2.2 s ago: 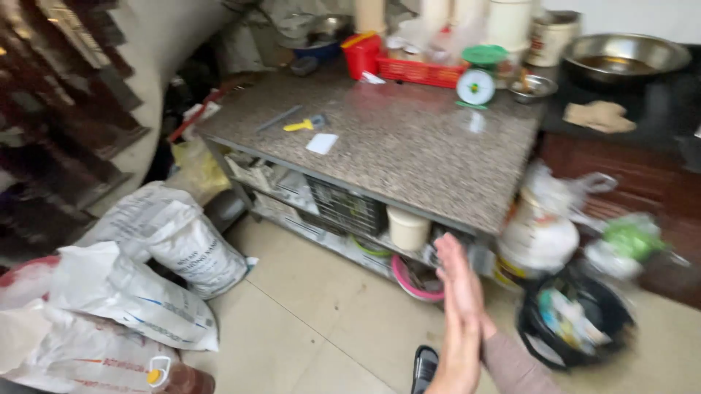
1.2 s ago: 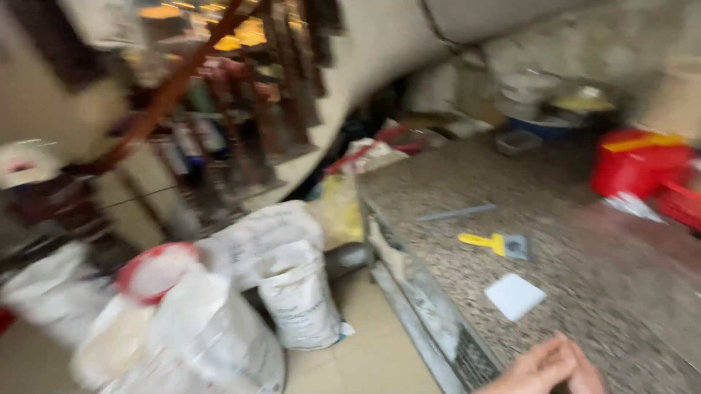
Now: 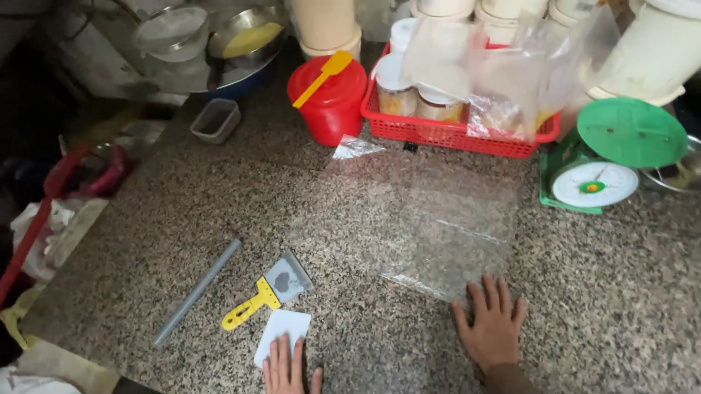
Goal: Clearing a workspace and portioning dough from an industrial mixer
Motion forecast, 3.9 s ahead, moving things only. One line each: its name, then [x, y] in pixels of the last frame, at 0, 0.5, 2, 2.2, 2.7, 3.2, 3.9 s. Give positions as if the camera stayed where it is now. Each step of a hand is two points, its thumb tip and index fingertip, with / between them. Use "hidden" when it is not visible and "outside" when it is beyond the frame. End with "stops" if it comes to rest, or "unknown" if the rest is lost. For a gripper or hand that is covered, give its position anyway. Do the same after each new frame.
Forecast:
clear plastic sheet: [427, 224] [437, 308] [472, 337] [488, 360] [393, 361] [423, 310] [441, 360]
left hand: [320, 365]/[299, 338] [416, 343]/[408, 309] [396, 287]/[401, 292] [455, 319]/[452, 321] [363, 292]/[369, 286] [326, 285]/[361, 287] [356, 287]/[367, 284]
right hand: [455, 304]/[468, 287] outside/[443, 375] [543, 354]/[549, 316] [521, 338]/[562, 276] [467, 358]/[458, 358] [510, 370]/[492, 373] outside

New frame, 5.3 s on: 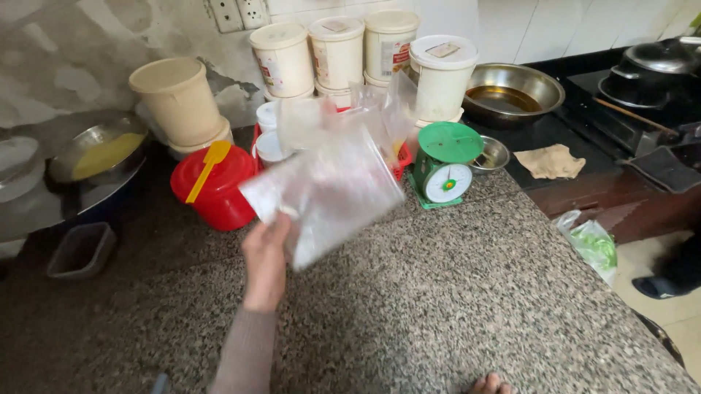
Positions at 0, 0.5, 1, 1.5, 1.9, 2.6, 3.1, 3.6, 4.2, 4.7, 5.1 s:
clear plastic sheet: [326, 195] [338, 125] stops
yellow-handled metal scraper: outside outside outside outside outside outside [416, 385] [442, 391] outside outside outside
thin gray rolling rod: [160, 384] [160, 384] [160, 384] [160, 384] outside outside [445, 352] [476, 354] [498, 360] outside outside
left hand: [289, 210]/[293, 210] [340, 180]/[330, 177] [352, 366]/[346, 345] outside outside outside [395, 384]/[398, 378] outside/[418, 387] outside outside outside

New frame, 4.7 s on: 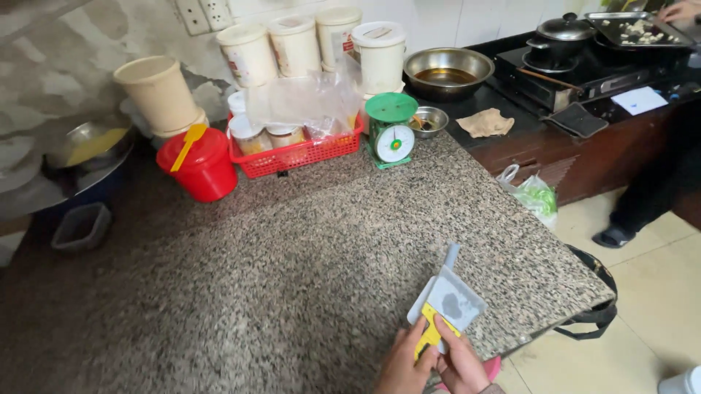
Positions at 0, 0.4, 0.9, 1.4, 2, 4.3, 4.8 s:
yellow-handled metal scraper: [438, 321] [469, 375] outside outside outside hidden hidden
white plastic dough scraper: [434, 310] [493, 383] outside outside outside hidden hidden
thin gray rolling rod: [448, 264] [464, 297] [459, 358] hidden hidden hidden hidden
left hand: [432, 349]/[423, 318] outside/[447, 371] outside outside outside unknown
right hand: [436, 318]/[429, 318] [484, 383]/[470, 368] outside outside outside [415, 371]/[416, 343] [419, 334]/[420, 310]

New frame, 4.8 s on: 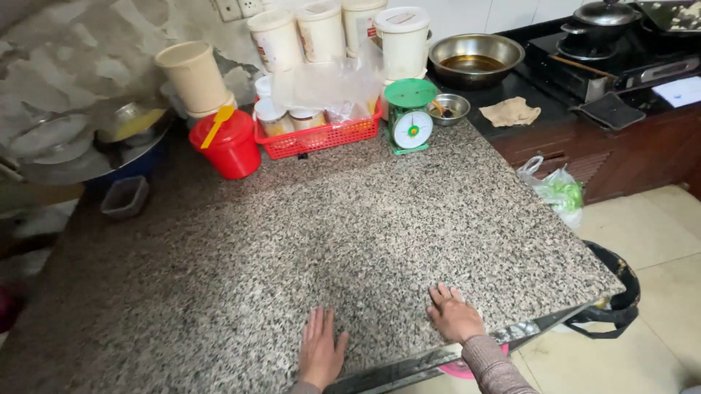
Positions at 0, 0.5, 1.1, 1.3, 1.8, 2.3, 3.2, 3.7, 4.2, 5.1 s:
left hand: [347, 330]/[332, 308] [350, 263]/[334, 242] [345, 246]/[331, 232] [342, 244]/[328, 230] [429, 252]/[405, 236] [462, 271]/[441, 249] [473, 306]/[446, 284] unknown
right hand: [425, 309]/[428, 288] [425, 276]/[442, 241] [415, 214]/[435, 190] [416, 209]/[431, 187] [434, 230]/[426, 208] [451, 265]/[433, 249] [460, 227]/[471, 243] unknown

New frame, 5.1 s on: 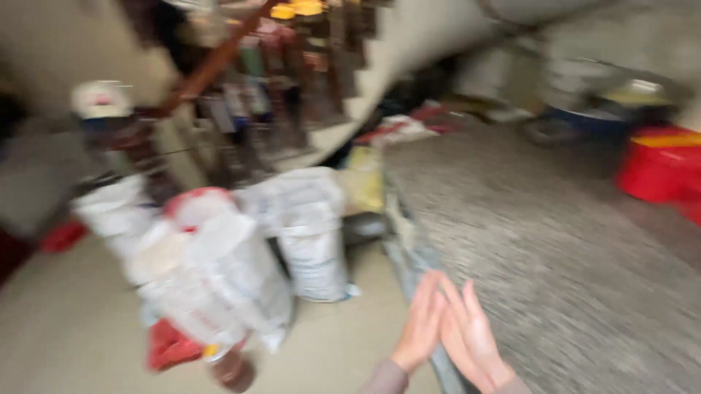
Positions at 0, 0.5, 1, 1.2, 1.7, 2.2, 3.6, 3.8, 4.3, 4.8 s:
left hand: [444, 301]/[442, 279] outside outside outside outside outside outside [636, 390]/[654, 371] outside outside
right hand: [469, 286]/[432, 277] outside outside outside outside outside outside outside outside outside

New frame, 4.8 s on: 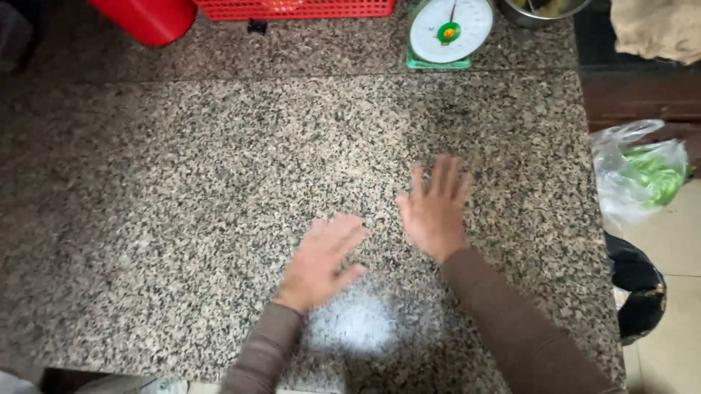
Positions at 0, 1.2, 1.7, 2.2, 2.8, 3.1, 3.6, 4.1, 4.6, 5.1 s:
left hand: [372, 268]/[372, 226] [364, 188]/[344, 158] [376, 314]/[373, 273] [412, 211]/[390, 176] [558, 14]/outside [559, 1]/outside [446, 176]/[446, 148] [427, 219]/[396, 181] [329, 282]/[321, 240] [442, 223]/[421, 182]
right hand: [400, 199]/[420, 168] [378, 284]/[371, 246] [403, 194]/[425, 160] [438, 304]/[425, 269] [469, 266]/[466, 243] [460, 281]/[470, 238] [469, 289]/[467, 248] [468, 278]/[468, 239] [360, 220]/[367, 183] [456, 281]/[452, 250]

